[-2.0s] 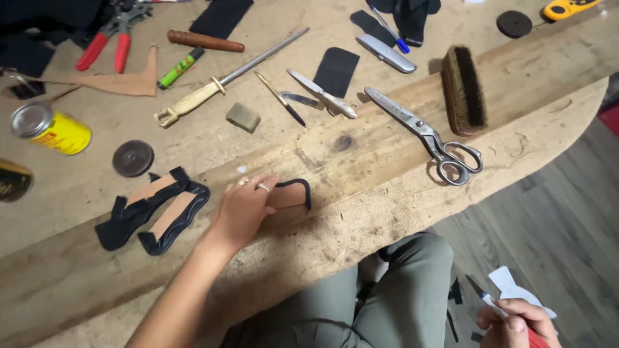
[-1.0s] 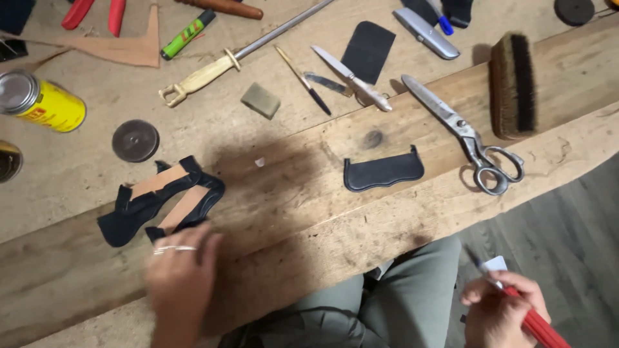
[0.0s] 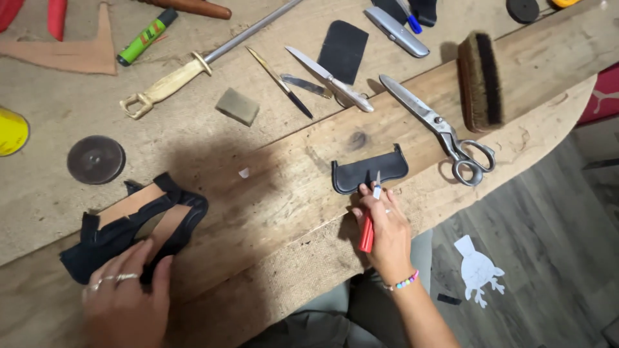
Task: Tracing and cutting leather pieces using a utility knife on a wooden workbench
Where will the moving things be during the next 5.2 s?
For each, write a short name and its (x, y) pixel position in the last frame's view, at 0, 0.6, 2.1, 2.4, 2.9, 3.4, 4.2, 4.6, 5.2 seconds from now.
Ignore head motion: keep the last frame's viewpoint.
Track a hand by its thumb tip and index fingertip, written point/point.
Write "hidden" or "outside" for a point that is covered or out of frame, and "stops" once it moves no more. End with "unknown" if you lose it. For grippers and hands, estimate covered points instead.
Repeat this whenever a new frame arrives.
red-handled craft knife: (369, 220) (409, 234) (333, 210) (342, 206) (321, 215) (309, 218) (305, 216) (309, 214) (316, 218)
tan leather piece with folded black border: (169, 229) (175, 236) (243, 226) (241, 224) (243, 223) (243, 222) (241, 219) stops
left hand: (164, 253)/(149, 241) (184, 260)/(159, 240) (270, 200)/(260, 201) (259, 213)/(258, 199) (277, 239)/(274, 206) (278, 238)/(272, 205) (272, 226)/(271, 204) (273, 224)/(271, 200) (268, 221)/(267, 200)
right hand: (356, 210)/(360, 203) (392, 221)/(398, 209) (300, 201)/(311, 197) (304, 202)/(317, 199) (289, 201)/(301, 204) (280, 202)/(293, 211) (279, 197)/(288, 209) (281, 199)/(293, 209) (289, 207)/(299, 215)

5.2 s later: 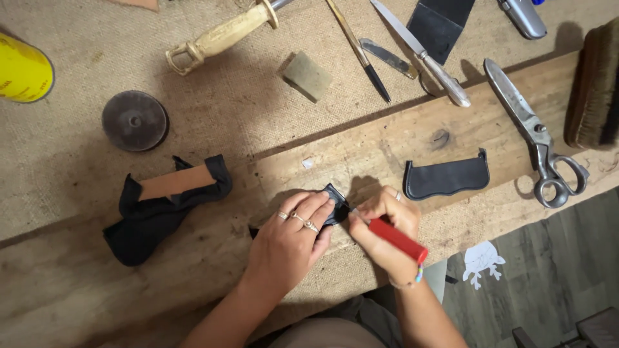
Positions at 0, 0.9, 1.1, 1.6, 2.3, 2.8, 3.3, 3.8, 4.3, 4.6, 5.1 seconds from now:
red-handled craft knife: (390, 235) (428, 220) (421, 218) (421, 219) (442, 257) (404, 224) (385, 210) (376, 188) (375, 189) (372, 184) (368, 189)
tan leather piece with folded black border: (302, 217) (298, 219) (299, 217) (306, 218) (284, 198) (283, 194) (284, 195) (284, 191) (282, 193) stops
left hand: (330, 225)/(332, 201) (344, 222)/(332, 207) (341, 229)/(337, 216) (350, 212)/(329, 196) (312, 237)/(298, 226) (316, 223)/(311, 221) (316, 225)/(308, 223) (321, 223)/(310, 222) (324, 219)/(312, 220) (320, 221)/(311, 207) (315, 218)/(308, 211)
right hand: (356, 213)/(370, 227) (382, 203)/(402, 208) (377, 199)/(397, 204) (391, 202)/(402, 198) (422, 247)/(414, 237) (360, 227)/(375, 216) (349, 214)/(370, 196) (351, 201)/(375, 180) (349, 201)/(372, 183) (345, 200)/(366, 181) (340, 203)/(360, 184)

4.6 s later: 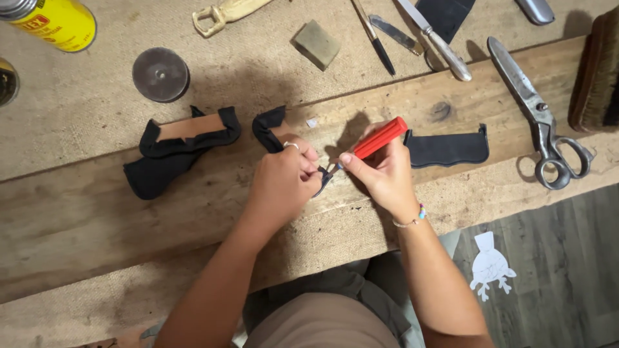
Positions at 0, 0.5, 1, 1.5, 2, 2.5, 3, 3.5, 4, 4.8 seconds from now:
red-handled craft knife: (372, 142) (368, 146) (368, 147) (369, 148) (372, 148) (375, 148) (372, 150) (379, 149) (370, 159) (406, 143)
tan leather piece with folded black border: (289, 151) (289, 152) (290, 150) (291, 150) (290, 149) (291, 149) (290, 149) (289, 150) (289, 150) (289, 135)
left hand: (322, 178)/(315, 165) (317, 175)/(311, 167) (318, 176)/(309, 169) (318, 173)/(312, 168) (320, 174)/(310, 171) (319, 174)/(310, 170) (320, 173)/(309, 169) (319, 174)/(308, 170) (318, 176)/(311, 162) (305, 183)/(302, 154)
right hand: (346, 156)/(367, 139) (341, 159)/(362, 142) (342, 157)/(363, 142) (343, 158)/(364, 144) (344, 156)/(366, 145) (345, 158)/(366, 145) (346, 157)/(369, 144) (349, 151)/(372, 144) (340, 167)/(362, 156) (376, 137)/(396, 131)

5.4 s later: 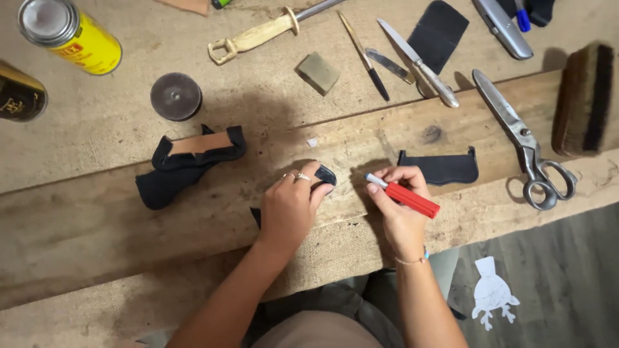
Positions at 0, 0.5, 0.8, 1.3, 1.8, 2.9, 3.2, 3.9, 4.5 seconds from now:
red-handled craft knife: (403, 195) (397, 194) (383, 208) (369, 204) (360, 211) (370, 211) (368, 205) (391, 199) (380, 198)
left hand: (333, 189)/(316, 165) (333, 178)/(315, 182) (322, 180)/(315, 186) (321, 180)/(315, 186) (319, 181)/(314, 188) (316, 180)/(313, 188) (320, 183)/(314, 189) (316, 185)/(323, 166) (332, 175)/(321, 167)
right hand: (369, 183)/(389, 180) (361, 183)/(379, 182) (349, 187)/(365, 193) (338, 183)/(351, 189) (334, 185)/(345, 193) (343, 185)/(353, 192) (337, 182)/(349, 189) (359, 183)/(375, 185) (341, 181)/(360, 181)

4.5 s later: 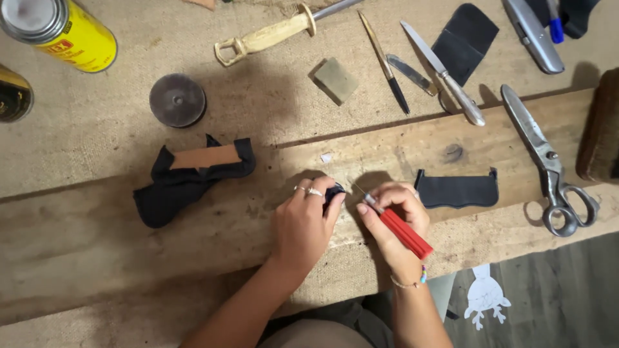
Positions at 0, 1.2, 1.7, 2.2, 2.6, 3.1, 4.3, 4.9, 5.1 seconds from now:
red-handled craft knife: (398, 226) (398, 224) (385, 226) (377, 235) (376, 237) (380, 229) (388, 227) (382, 234) (392, 235)
left hand: (344, 195)/(334, 186) (335, 188)/(330, 196) (325, 187)/(324, 203) (325, 188)/(323, 206) (327, 188)/(324, 203) (328, 190)/(326, 198) (337, 193)/(322, 193) stops
right hand: (355, 204)/(376, 206) (355, 200)/(368, 205) (345, 202)/(360, 205) (344, 203)/(352, 211) (346, 204)/(354, 212) (345, 201)/(356, 206) (351, 201)/(363, 207) (346, 209)/(356, 218) (349, 213)/(358, 220)

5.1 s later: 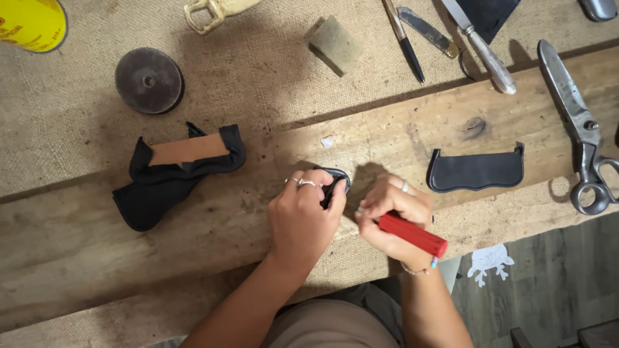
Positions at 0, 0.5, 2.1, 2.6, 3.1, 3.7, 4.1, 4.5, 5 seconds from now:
red-handled craft knife: (404, 231) (391, 228) (413, 218) outside outside (531, 322) (412, 169) (404, 176) (402, 184)
tan leather piece with folded black border: (320, 204) (321, 204) (320, 211) (320, 222) (320, 220) (361, 212) (363, 208) (359, 204) (357, 208)
left hand: (340, 180)/(328, 182) (332, 185)/(326, 192) (326, 187)/(324, 186) (453, 272)/(454, 285) (281, 222)/(321, 195) (378, 235)/(354, 195) (371, 233)/(359, 184) (367, 217)/(357, 185) (355, 214)/(358, 192)
right hand: (356, 207)/(365, 214) (350, 197)/(362, 204) (376, 186)/(388, 192) (594, 307)/(612, 299) outside (469, 282)/(495, 297) (361, 175)/(373, 166) (358, 174)/(373, 180) (351, 181)/(367, 187)

